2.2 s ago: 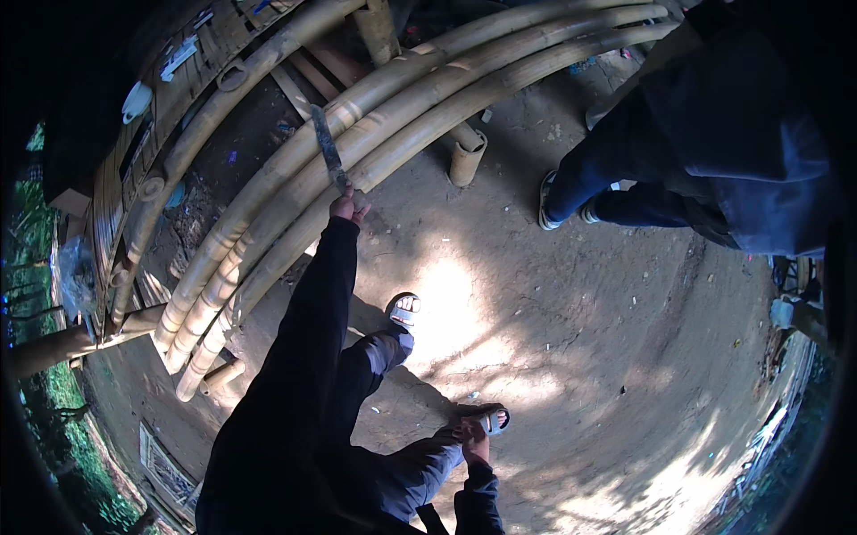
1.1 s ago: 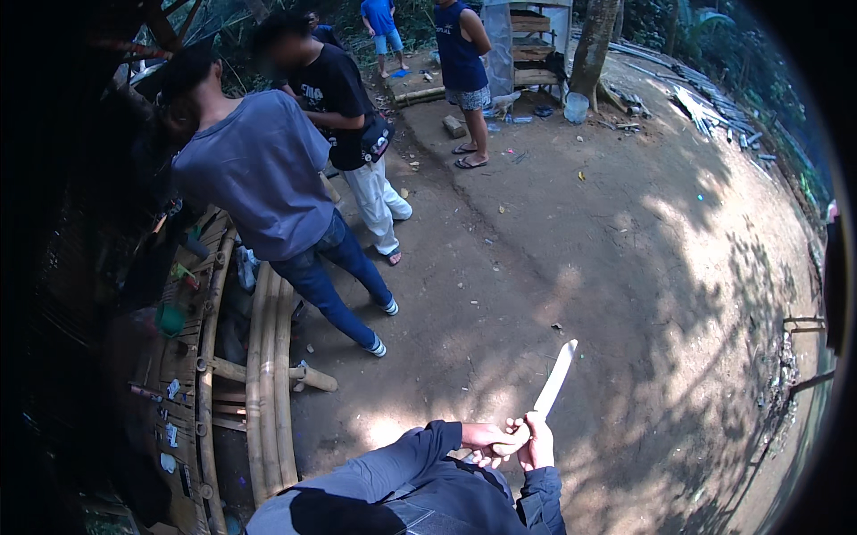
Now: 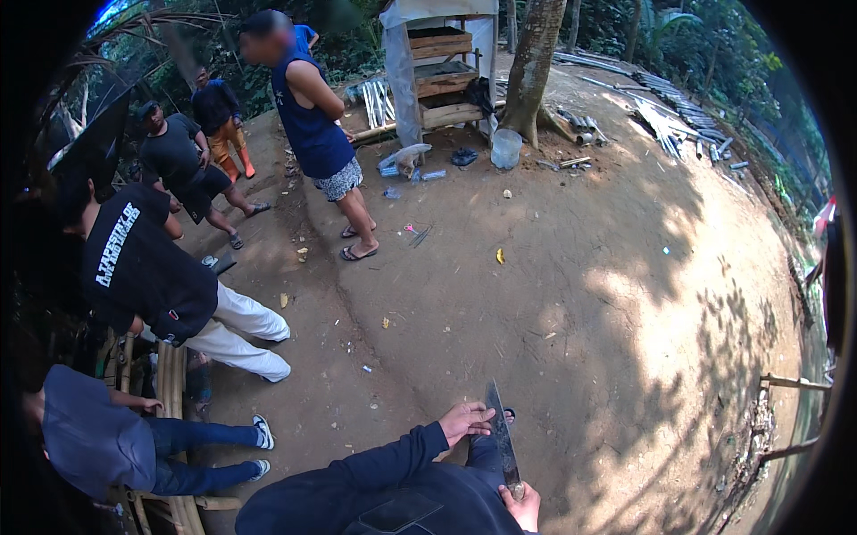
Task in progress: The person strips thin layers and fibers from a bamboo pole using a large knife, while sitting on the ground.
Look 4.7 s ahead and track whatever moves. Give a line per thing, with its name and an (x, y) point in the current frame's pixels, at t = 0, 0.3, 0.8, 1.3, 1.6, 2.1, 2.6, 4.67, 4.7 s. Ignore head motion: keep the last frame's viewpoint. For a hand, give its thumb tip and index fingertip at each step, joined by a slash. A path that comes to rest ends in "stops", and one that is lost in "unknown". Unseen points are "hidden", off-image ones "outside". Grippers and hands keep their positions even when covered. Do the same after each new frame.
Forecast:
large machete knife: (503, 441) (563, 295) (626, 224) (671, 222) (687, 221) (673, 162) (658, 121) (587, 65) (584, 64)
left hand: (492, 408)/(489, 413) (533, 282)/(532, 285) (607, 179)/(588, 173) (622, 167)/(620, 174) (583, 210)/(584, 217) (641, 124)/(641, 128) (609, 131)/(607, 136) (573, 71)/(574, 74) (573, 70)/(573, 73)
right hand: (502, 487)/(511, 496) (583, 341)/(592, 345) (633, 257)/(638, 263) (670, 290)/(671, 296) (685, 233)/(687, 241) (678, 176)/(680, 180) (664, 130)/(667, 135) (590, 68)/(593, 69) (588, 66)/(591, 68)

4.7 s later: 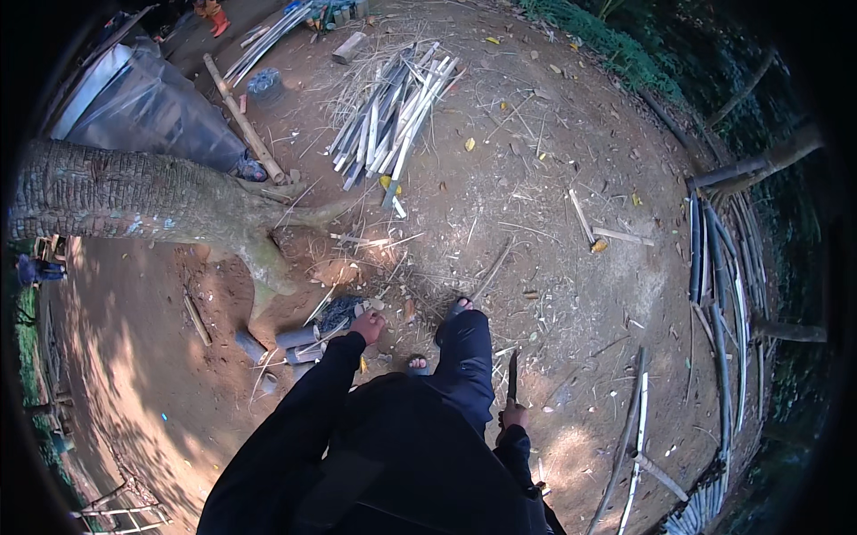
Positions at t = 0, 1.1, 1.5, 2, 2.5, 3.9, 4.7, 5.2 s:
large machete knife: (512, 383) (482, 194) (486, 212) stops
bundle of split bamboo strips: (410, 122) (418, 124) (419, 124) (420, 128) (430, 151) (477, 175) (470, 174) (454, 161)
left hand: (384, 320)/(379, 319) (418, 154)/(393, 134) (414, 155)/(396, 137) (418, 154)/(400, 143) (434, 202)/(418, 191) (412, 163)/(398, 147) (444, 183)/(437, 176) (446, 201)/(436, 187)
right hand: (510, 397)/(505, 408) (490, 204)/(496, 194) (492, 224)/(499, 212) (433, 177)/(440, 176) (426, 157)/(425, 160) (461, 189)/(464, 191) (458, 175)/(459, 181) (444, 173)/(452, 175)

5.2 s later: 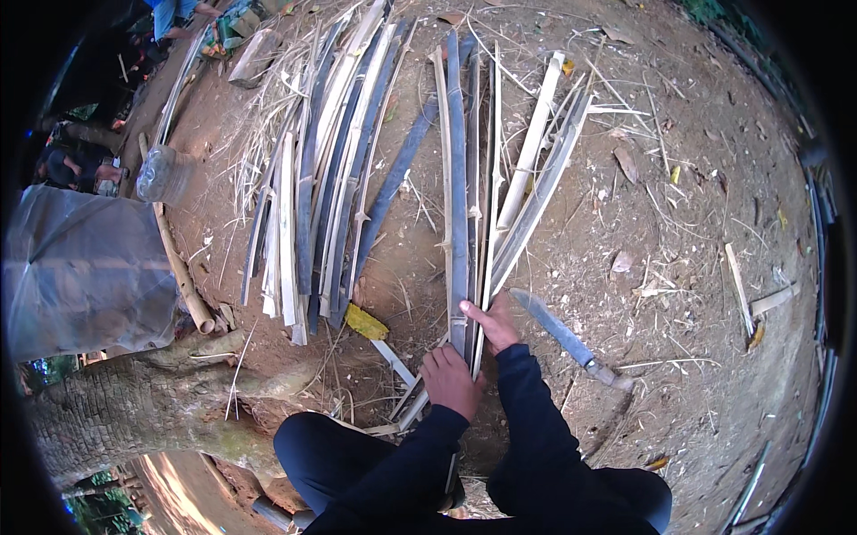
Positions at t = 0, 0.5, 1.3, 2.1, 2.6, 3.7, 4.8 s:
large machete knife: (573, 346) (573, 346) (573, 346) (573, 346) (573, 346) (543, 346) hidden
bundle of split bamboo strips: (479, 254) (480, 251) (555, 301) (575, 335) (589, 326) (685, 381) hidden
left hand: (481, 375)/(449, 349) (475, 361)/(426, 324) (562, 386)/(534, 343) (534, 405)/(536, 350) (560, 433)/(560, 358) (473, 315)/(491, 298) unknown
right hand: (460, 305)/(482, 283) (464, 316)/(472, 294) (550, 358)/(548, 315) (550, 370)/(552, 348) (562, 376)/(585, 348) (665, 437)/(656, 377) unknown

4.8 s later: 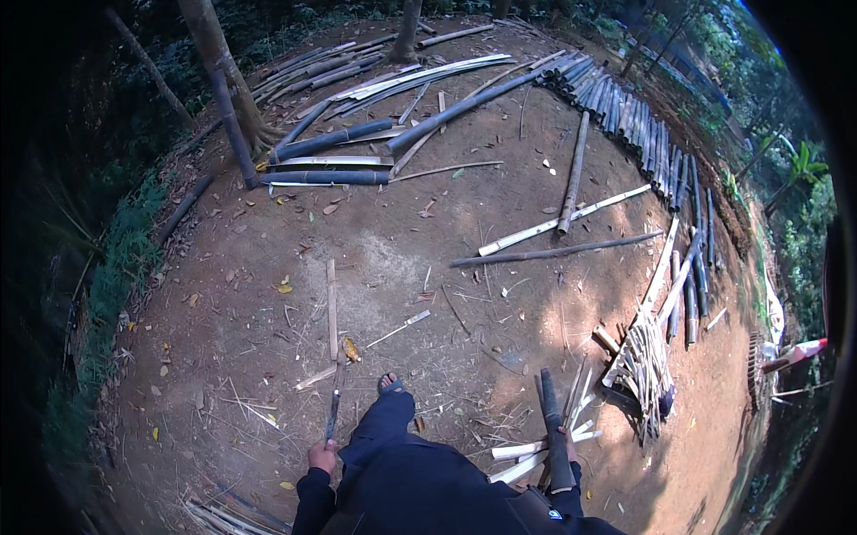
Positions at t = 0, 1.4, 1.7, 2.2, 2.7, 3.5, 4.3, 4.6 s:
large machete knife: (332, 415) (428, 126) (442, 92) (478, 74) (521, 67) (560, 85) (569, 95) (578, 103)
bundle of split bamboo strips: (556, 439) (577, 183) (576, 170) (577, 153) (572, 112) (568, 104) (565, 99) (569, 119)
left hand: (329, 441)/(330, 447) (428, 115)/(431, 124) (445, 81)/(445, 89) (482, 62)/(482, 66) (523, 53)/(519, 54) (561, 69)/(555, 69) (563, 78)/(559, 75) (572, 86)/(567, 88)
right hand: (561, 428)/(552, 435) (584, 156)/(578, 158) (580, 144)/(575, 147) (589, 131)/(584, 133) (581, 97)/(576, 101) (561, 84)/(563, 96) (558, 79)/(559, 91) (557, 97)/(564, 109)

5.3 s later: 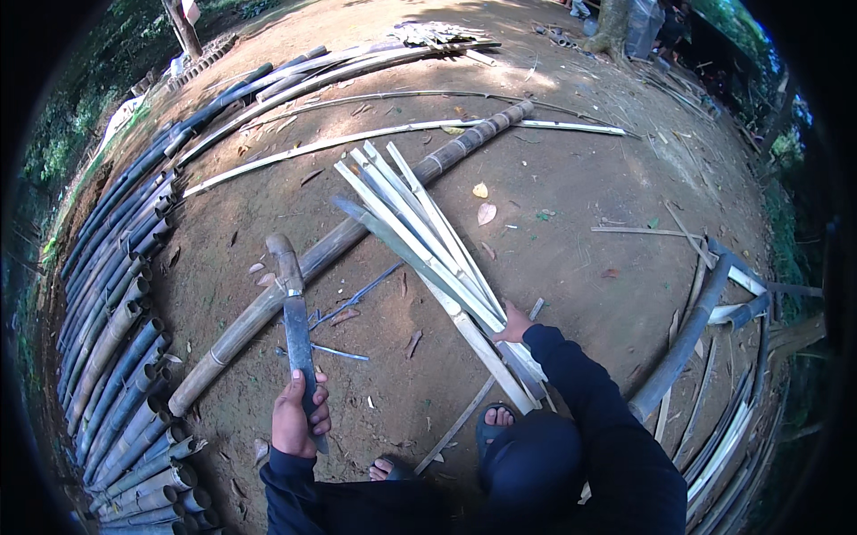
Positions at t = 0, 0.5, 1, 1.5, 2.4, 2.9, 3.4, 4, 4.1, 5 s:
large machete knife: (296, 328) (388, 336) (467, 315) (451, 340) (532, 310) (518, 310) (483, 329) (354, 296) (372, 259) (445, 267)
bundle of split bamboo strips: (442, 267) (455, 279) stops
single flat bamboo strip: hidden hidden hidden (415, 290) (363, 283) (393, 269) (349, 283) (357, 265) (372, 274) (330, 372)
left hand: (294, 369)/(320, 379) (361, 390)/(370, 405) (370, 308)/(357, 277) (503, 350)/(458, 356) (443, 338)/(422, 345) (422, 313)/(405, 320) (363, 338)/(354, 344) (296, 425)/(305, 436) (307, 433)/(314, 444) outside/(193, 491)
right hand: (492, 340)/(507, 298) (433, 336)/(384, 308) (534, 334)/(541, 310) (509, 437)/(520, 410) (543, 415)/(548, 411) (538, 407)/(542, 393) (517, 424)/(520, 402) (403, 377)/(420, 352) (401, 355)/(420, 330) (365, 323)/(376, 324)

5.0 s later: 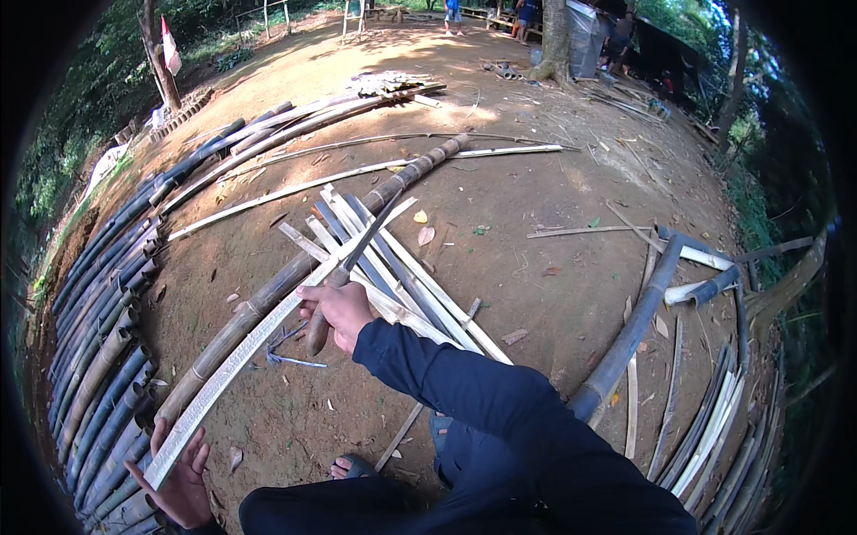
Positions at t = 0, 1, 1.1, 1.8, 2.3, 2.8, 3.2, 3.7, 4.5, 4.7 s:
large machete knife: (359, 247) (234, 410) (233, 409) (227, 398) (256, 381) (274, 363) (339, 350) (254, 365) (214, 400) (284, 358)
single flat bamboo strip: (274, 318) (213, 382) (214, 379) (201, 395) (221, 372) (225, 365) (215, 367) (230, 353) (205, 388) (207, 388)
left hand: (135, 465)/(163, 418) (67, 430)/(72, 416) (67, 430)/(72, 416) unknown
right hand: (303, 290)/(312, 292) (293, 443)/(297, 416) (296, 444)/(295, 415) (311, 431)/(275, 400) (322, 416)/(296, 382) (321, 408)/(304, 374) (363, 391)/(356, 368) (312, 414)/(308, 387) (302, 426)/(299, 408) (321, 410)/(319, 394)

